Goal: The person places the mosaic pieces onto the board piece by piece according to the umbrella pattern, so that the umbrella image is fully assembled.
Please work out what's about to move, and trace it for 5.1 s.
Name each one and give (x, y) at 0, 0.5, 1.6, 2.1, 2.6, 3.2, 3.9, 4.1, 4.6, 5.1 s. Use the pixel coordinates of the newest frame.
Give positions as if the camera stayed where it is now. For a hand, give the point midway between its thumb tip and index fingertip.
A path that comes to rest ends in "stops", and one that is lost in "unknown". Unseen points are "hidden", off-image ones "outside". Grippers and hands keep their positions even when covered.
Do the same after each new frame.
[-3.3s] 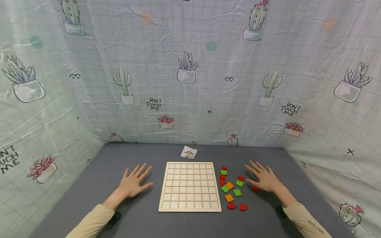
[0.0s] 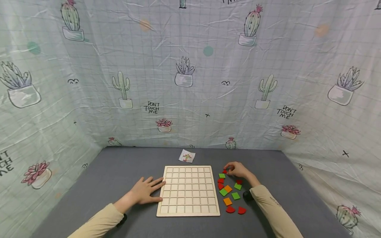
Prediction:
red triangle tile: (225, 171) (226, 170) (209, 174) (199, 175) (190, 176) stops
right hand: (225, 173) (225, 172) (209, 175) (198, 177) (190, 177) (187, 176) (188, 176) (188, 176) (188, 175) (189, 172)

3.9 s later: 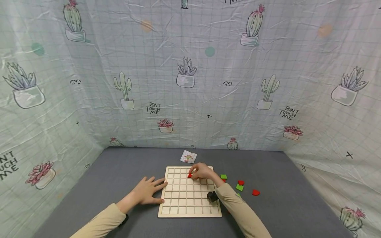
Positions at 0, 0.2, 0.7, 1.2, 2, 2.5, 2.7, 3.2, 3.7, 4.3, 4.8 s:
right hand: (189, 177) (189, 177) (189, 176) (191, 173) (208, 178) (217, 193) (221, 200) (232, 209) (232, 213) (231, 214) (229, 211)

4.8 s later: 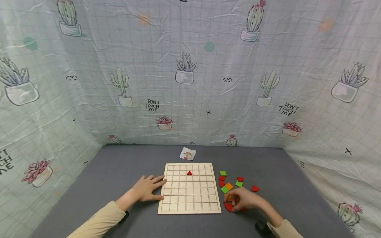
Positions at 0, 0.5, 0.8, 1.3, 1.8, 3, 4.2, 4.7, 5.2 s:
red quarter-circle tile: (229, 207) (228, 206) (225, 200) (214, 189) (203, 181) (182, 170) (183, 178) stops
right hand: (228, 208) (227, 208) (223, 202) (214, 191) (203, 181) (182, 171) (183, 179) (183, 179) (186, 177)

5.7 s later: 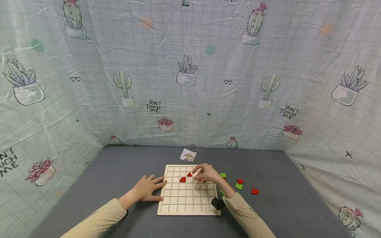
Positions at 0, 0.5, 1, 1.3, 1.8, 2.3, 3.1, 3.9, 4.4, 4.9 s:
right hand: (192, 177) (207, 176) (221, 175) (225, 175) (224, 175) (224, 176) (224, 177) (225, 176) (223, 173) (218, 175)

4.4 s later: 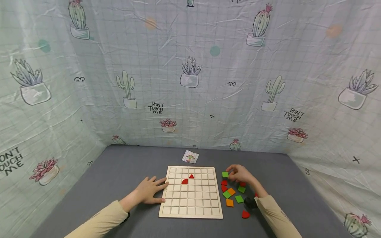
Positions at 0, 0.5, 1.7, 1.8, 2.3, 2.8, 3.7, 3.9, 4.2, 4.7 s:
green square tile: (225, 175) (220, 175) (202, 179) (201, 180) (196, 181) (194, 180) stops
right hand: (226, 176) (221, 177) (203, 181) (202, 182) (197, 182) (194, 182) stops

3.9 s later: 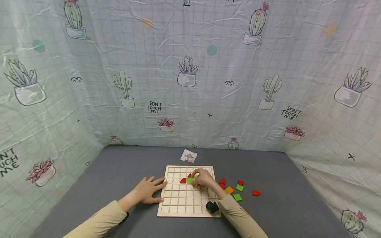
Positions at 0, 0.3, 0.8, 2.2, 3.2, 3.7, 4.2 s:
right hand: (190, 182) (190, 182) (191, 180) (219, 189) (254, 196) stops

